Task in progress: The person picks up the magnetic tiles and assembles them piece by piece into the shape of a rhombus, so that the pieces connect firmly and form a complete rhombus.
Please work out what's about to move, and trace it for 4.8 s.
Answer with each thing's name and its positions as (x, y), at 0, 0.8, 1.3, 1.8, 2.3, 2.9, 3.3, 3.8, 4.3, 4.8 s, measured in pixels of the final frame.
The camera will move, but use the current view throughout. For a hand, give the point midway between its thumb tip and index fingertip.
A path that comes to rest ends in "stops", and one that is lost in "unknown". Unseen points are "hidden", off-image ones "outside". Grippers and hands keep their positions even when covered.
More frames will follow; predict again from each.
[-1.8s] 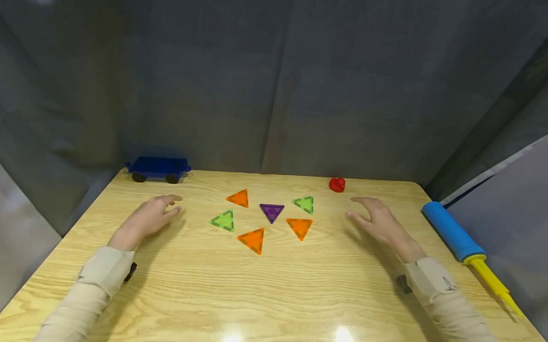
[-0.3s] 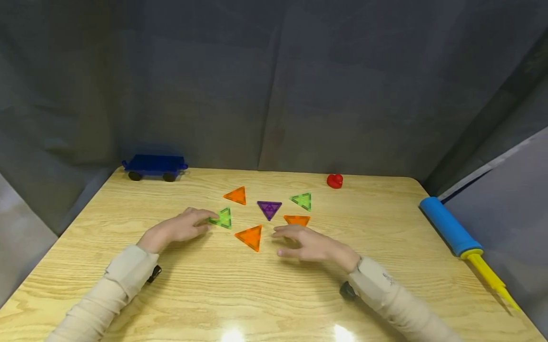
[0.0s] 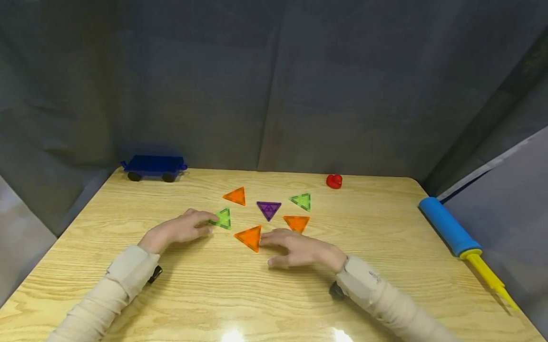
green triangular magnetic tile: (223, 219) (222, 221) (223, 232) (223, 239) (223, 238) (223, 237) (223, 238) (228, 241) stops
left hand: (225, 222) (222, 227) (223, 239) (227, 239) (234, 230) (236, 233) (237, 233) (241, 235) stops
right hand: (272, 250) (271, 253) (276, 257) (274, 250) (269, 239) (268, 240) (268, 242) (266, 236) (263, 231) (259, 237)

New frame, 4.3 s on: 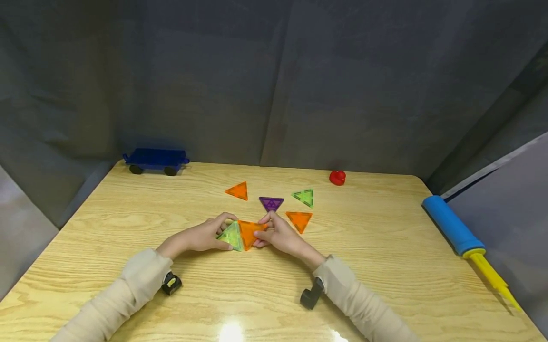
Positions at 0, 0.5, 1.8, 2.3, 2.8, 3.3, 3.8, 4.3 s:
right hand: (266, 227) (262, 233) (258, 236) (256, 237) (257, 235) (258, 210) (253, 206) (250, 209)

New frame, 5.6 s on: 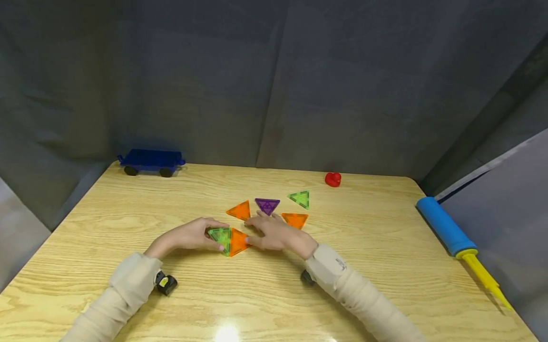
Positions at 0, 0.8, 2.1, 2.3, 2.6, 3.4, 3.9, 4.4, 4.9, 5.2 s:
orange triangular magnetic tile: (241, 211) (242, 212) (243, 211) (246, 211) (249, 214) (252, 225) (249, 226) (247, 227) (245, 231) (243, 230)
right hand: (253, 229) (255, 210) (253, 210) (255, 211) (259, 213) (263, 221) (261, 222) (256, 223) (251, 227) (250, 228)

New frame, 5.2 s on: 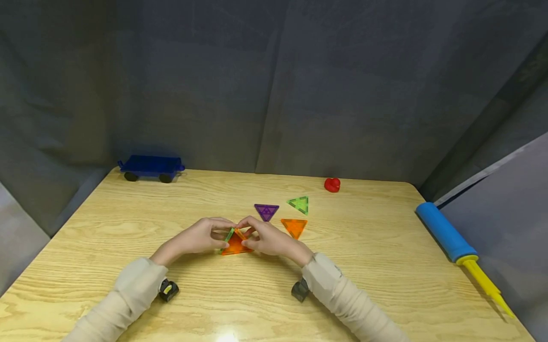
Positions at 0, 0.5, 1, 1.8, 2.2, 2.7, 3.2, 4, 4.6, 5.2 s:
green triangular magnetic tile: (226, 239) (227, 238) (226, 239) (226, 239) (226, 239) (225, 238) (223, 236) (214, 228) (210, 218) (209, 217)
orange triangular magnetic tile: (235, 246) (235, 246) (235, 246) (234, 245) (236, 245) (234, 242) (234, 239) (224, 231) (219, 222) (218, 219)
orange triangular magnetic tile: (241, 236) (240, 235) (240, 234) (239, 231) (239, 231) (238, 230) (236, 229) (227, 219) (220, 211) (218, 208)
left hand: (243, 234) (241, 234) (241, 234) (241, 234) (243, 233) (241, 233) (239, 232) (230, 222) (224, 213) (222, 211)
right hand: (248, 233) (247, 232) (246, 232) (247, 231) (248, 230) (252, 229) (259, 226) (277, 223) (297, 225) (306, 228)

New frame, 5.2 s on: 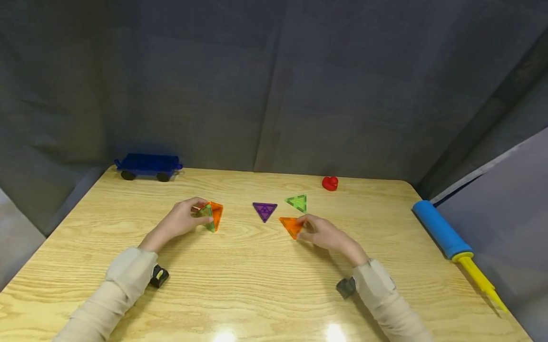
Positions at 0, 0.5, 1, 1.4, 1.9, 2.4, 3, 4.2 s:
orange triangular magnetic tile: (291, 225) (290, 228) (281, 233) (273, 238) (262, 244) (257, 243) stops
left hand: (220, 209) (221, 210) (221, 210) (220, 210) (221, 210) (220, 209) (221, 209) (256, 240)
right hand: (304, 226) (303, 229) (297, 237) (289, 241) (277, 245) (269, 243) (264, 244) (276, 223)

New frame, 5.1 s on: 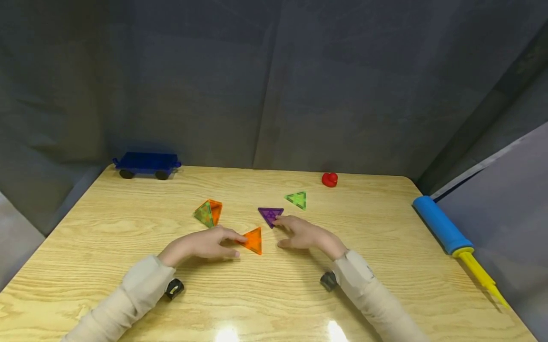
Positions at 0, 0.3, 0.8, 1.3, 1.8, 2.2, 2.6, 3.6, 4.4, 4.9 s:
purple triangular magnetic tile: (271, 215) (277, 222) (282, 228) (282, 229) (282, 229) (283, 229) (285, 228) (272, 239) stops
left hand: (253, 245) (252, 246) (252, 243) (259, 235) (262, 236) stops
right hand: (284, 230) (291, 237) (297, 243) (294, 227) (292, 228) (294, 229) (295, 231) (286, 239) stops

